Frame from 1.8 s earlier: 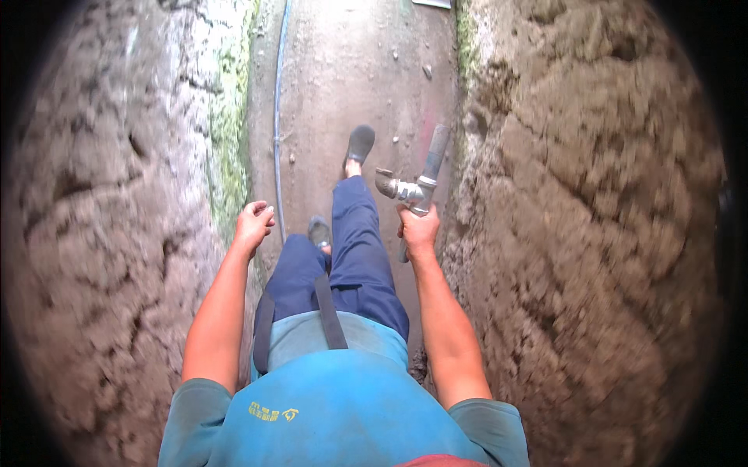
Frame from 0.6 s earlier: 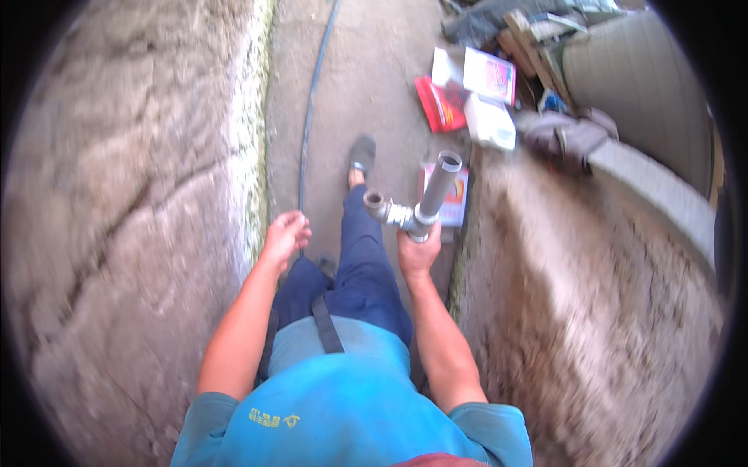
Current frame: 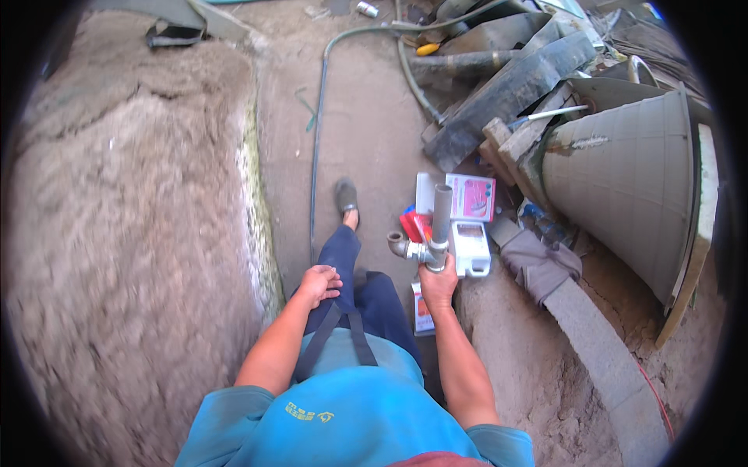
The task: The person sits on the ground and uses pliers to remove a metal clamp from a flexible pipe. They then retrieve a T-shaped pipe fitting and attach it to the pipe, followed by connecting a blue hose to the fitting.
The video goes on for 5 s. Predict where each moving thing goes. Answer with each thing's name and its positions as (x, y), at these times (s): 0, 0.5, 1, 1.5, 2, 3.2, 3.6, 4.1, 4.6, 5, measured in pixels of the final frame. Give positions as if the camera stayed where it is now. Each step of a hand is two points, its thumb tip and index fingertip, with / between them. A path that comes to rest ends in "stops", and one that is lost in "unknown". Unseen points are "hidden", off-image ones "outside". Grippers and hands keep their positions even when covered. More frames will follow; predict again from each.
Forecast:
metal T-shaped pipe fitting: (435, 250) (440, 105) (422, 28) outside (383, 7) (389, 11) stops
left hand: (335, 267)/(334, 268) (282, 127)/(278, 130) (298, 11)/(293, 19) outside outside outside outside/(441, 2) outside/(449, 5) stops
right hand: (423, 260)/(439, 251) (426, 112)/(439, 115) (416, 31)/(427, 35) outside (370, 2)/(377, 9) (379, 5)/(384, 10) stops

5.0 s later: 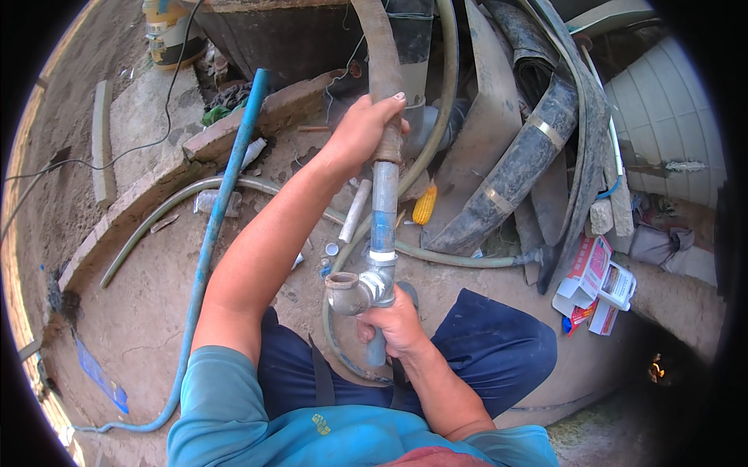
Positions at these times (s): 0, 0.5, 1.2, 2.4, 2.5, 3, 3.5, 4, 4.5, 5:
metal T-shaped pipe fitting: (376, 284) (381, 270) (370, 272) (357, 255) (357, 257) (350, 255) (347, 257) (337, 255) (337, 254) (336, 261)
brown ribbed flexible pipe: (385, 65) (386, 67) (376, 52) (309, 72) (308, 73) (288, 81) (297, 83) (294, 75) (324, 84) (320, 71)
left hand: (402, 97)/(398, 110) (403, 107)/(397, 118) (402, 61)/(403, 81) (351, 104)/(347, 113) (350, 103)/(345, 111) (333, 108)/(334, 126) (336, 120)/(331, 124) (329, 122)/(329, 125) (353, 127)/(347, 135) (330, 129)/(340, 126)
right hand: (356, 313)/(359, 293) (358, 293)/(366, 282) (341, 286)/(361, 273) (340, 278)/(348, 265) (337, 281)/(343, 270) (333, 281)/(343, 266) (329, 284)/(336, 265) (321, 291)/(322, 276) (316, 281)/(326, 279) (325, 303)/(325, 297)

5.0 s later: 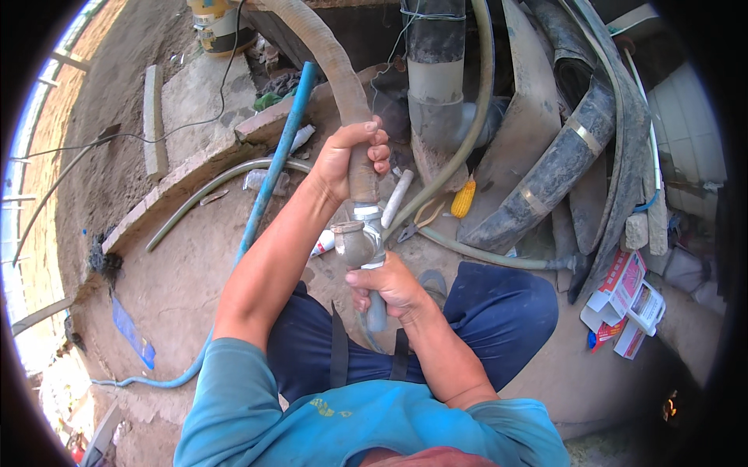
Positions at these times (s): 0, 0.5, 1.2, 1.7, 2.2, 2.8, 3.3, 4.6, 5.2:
metal T-shaped pipe fitting: (366, 242) (374, 238) (372, 226) (361, 212) (368, 197) (349, 187) (355, 179) (361, 179) (368, 161)
brown ribbed flexible pipe: (344, 79) (359, 79) (367, 98) (337, 93) stops
long blue hose: (243, 248) (243, 248) (243, 248) (243, 248) (243, 248) (243, 248) (263, 174) (222, 286) (221, 266)
left hand: (367, 122)/(377, 120) (403, 145)/(398, 147) (388, 137)/(390, 145) (339, 153)/(340, 154) (350, 196)/(346, 181) (334, 195)/(328, 179) (302, 198)/(293, 179) (305, 163)/(285, 142) (278, 195)/(265, 163)
right hand: (351, 277)/(352, 273) (362, 270)/(363, 269) (354, 247)/(363, 237) (349, 228)/(348, 223) (347, 212)/(359, 211) (342, 197)/(348, 188) (353, 183)/(355, 177) (355, 186)/(359, 178) (392, 139)/(359, 156)

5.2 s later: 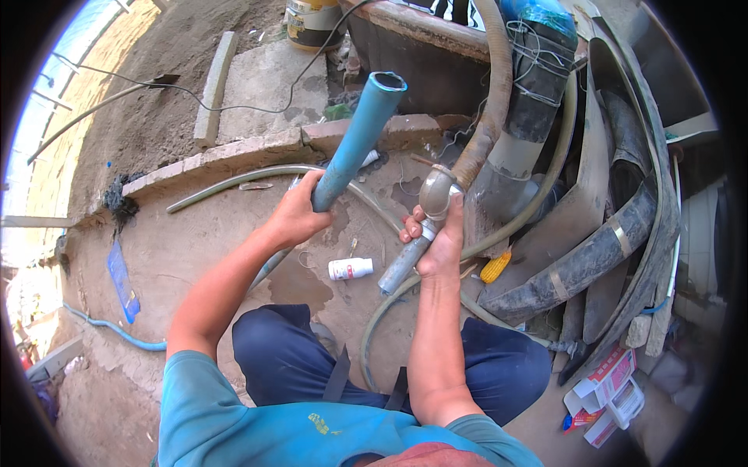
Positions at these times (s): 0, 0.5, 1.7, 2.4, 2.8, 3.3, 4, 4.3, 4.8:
metal T-shaped pipe fitting: (435, 210) (473, 161) (463, 120) (491, 136) (515, 147) (510, 144) (492, 140) (494, 147) (478, 158)
long blue hose: (267, 269) (274, 310) (206, 385) (255, 346) (280, 334) (316, 317) (301, 313) (322, 343) (314, 348)
left hand: (333, 212)/(329, 175) (330, 238)/(319, 213) (335, 292)/(324, 267) (377, 297)/(376, 275) (396, 307)/(398, 283) (409, 300)/(400, 278) (409, 265)/(392, 246) (427, 288)/(410, 267) (447, 265)/(431, 248)
right hand: (464, 198)/(426, 202) (520, 142)/(465, 146) (500, 99)/(458, 109) (514, 113)/(486, 117) (558, 139)/(498, 131) (539, 134)/(500, 133) (507, 120)/(488, 126) (536, 141)/(483, 139) (497, 144)/(476, 151)

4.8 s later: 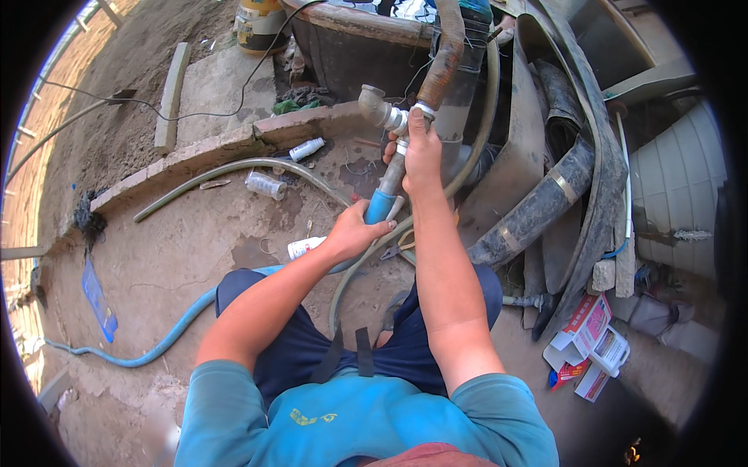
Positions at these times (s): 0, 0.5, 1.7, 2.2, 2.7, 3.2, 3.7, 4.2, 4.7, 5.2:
metal T-shaped pipe fitting: (406, 124) (403, 156) (411, 158) stops
long blue hose: (269, 271) (279, 271) (297, 251) stops
left hand: (393, 224)/(377, 214) (395, 240)/(383, 222) (358, 246)/(358, 224) (300, 212)/(297, 186) (318, 221)/(321, 193) (322, 223)/(326, 195) (322, 222)/(325, 195) (325, 224)/(327, 196) (328, 226)/(331, 198) (329, 228)/(332, 200)
right hand: (419, 109)/(404, 120) (406, 141)/(405, 148) (457, 105)/(450, 113) (329, 283)/(325, 272) (338, 304)/(332, 294) (340, 298)/(332, 289) (337, 294)/(332, 285) (335, 295)/(329, 286) (336, 292)/(331, 284) (337, 287)/(331, 278)

